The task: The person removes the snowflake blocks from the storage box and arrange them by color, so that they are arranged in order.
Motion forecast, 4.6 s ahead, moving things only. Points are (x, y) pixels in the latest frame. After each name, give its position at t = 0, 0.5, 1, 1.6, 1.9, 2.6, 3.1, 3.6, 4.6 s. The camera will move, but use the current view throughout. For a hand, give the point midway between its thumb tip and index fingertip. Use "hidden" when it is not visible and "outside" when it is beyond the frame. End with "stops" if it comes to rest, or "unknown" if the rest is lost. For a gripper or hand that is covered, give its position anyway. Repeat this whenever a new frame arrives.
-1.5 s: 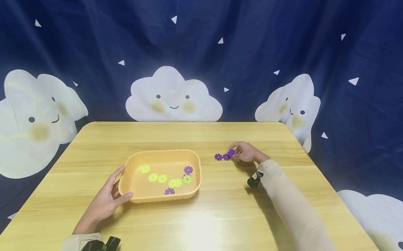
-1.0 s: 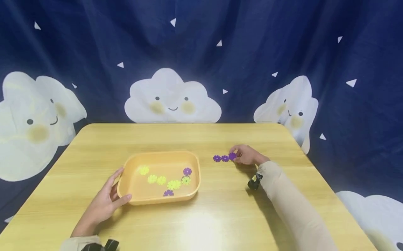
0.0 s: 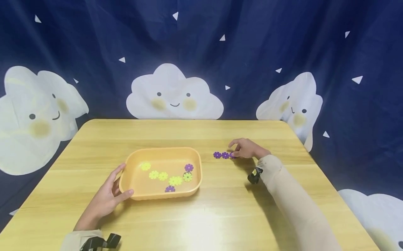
purple snowflake block: (189, 167) (189, 167) (189, 167) (189, 167) (189, 167) (189, 167) (186, 169) (172, 170) (170, 169)
right hand: (230, 151) (220, 147) (207, 144) (193, 146) (186, 148) (174, 157) (167, 165) (160, 166) (170, 174)

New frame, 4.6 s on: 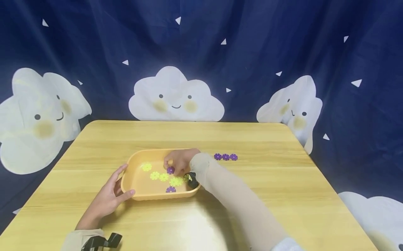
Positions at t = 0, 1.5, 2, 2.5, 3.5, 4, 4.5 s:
purple snowflake block: (171, 170) (172, 174) (169, 166) (171, 155) (198, 149) (209, 149) (222, 151)
right hand: (171, 174) (172, 177) (167, 169) (169, 157) (196, 150) (207, 151) (220, 152)

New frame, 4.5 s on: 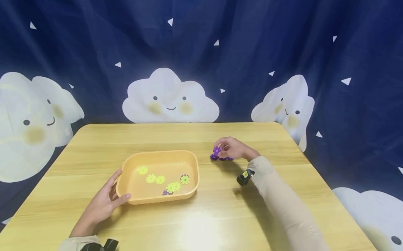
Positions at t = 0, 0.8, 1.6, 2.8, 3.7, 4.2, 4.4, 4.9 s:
purple snowflake block: (217, 151) (231, 151) (237, 155) stops
right hand: (216, 153) (231, 153) (236, 156) (223, 150) (197, 148) (184, 153) (179, 156) (172, 170)

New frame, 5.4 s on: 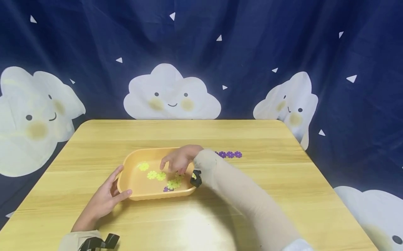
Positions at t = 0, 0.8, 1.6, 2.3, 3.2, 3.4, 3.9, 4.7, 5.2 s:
purple snowflake block: (179, 172) (168, 169) (171, 171) (173, 173) (168, 168) (168, 165) (172, 157) (187, 148) (201, 146)
yellow snowflake block: (180, 176) (166, 171) (169, 173) (168, 179) stops
right hand: (163, 172) (165, 170) (171, 172) (172, 173) (169, 168) (167, 166) (170, 158) (185, 150) (198, 148)

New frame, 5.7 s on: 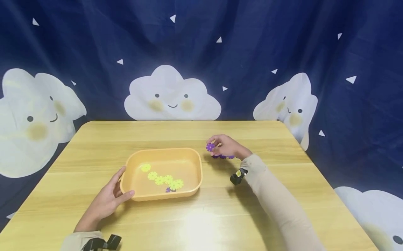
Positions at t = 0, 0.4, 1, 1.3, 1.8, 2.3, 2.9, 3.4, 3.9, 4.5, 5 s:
purple snowflake block: (210, 147) (216, 150) (228, 150) (232, 149) (239, 151) (245, 152) (246, 155) stops
right hand: (208, 148) (216, 150) (227, 151) (231, 150) (238, 153) (245, 153) (245, 156) (245, 156) (235, 148) (215, 145) (196, 147)

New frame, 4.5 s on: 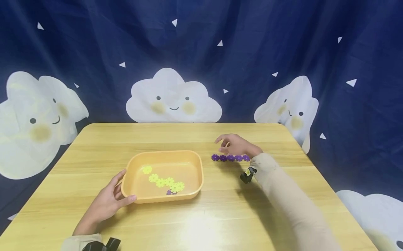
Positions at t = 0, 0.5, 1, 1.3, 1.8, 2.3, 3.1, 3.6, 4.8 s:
purple snowflake block: (170, 192) (170, 192) (170, 192) (170, 192) (170, 192) (170, 192) (171, 192) (166, 177) (167, 176)
right hand: (216, 148) (197, 149) (183, 157) (178, 163) (168, 176) (166, 189) (162, 193) (159, 176) (166, 178)

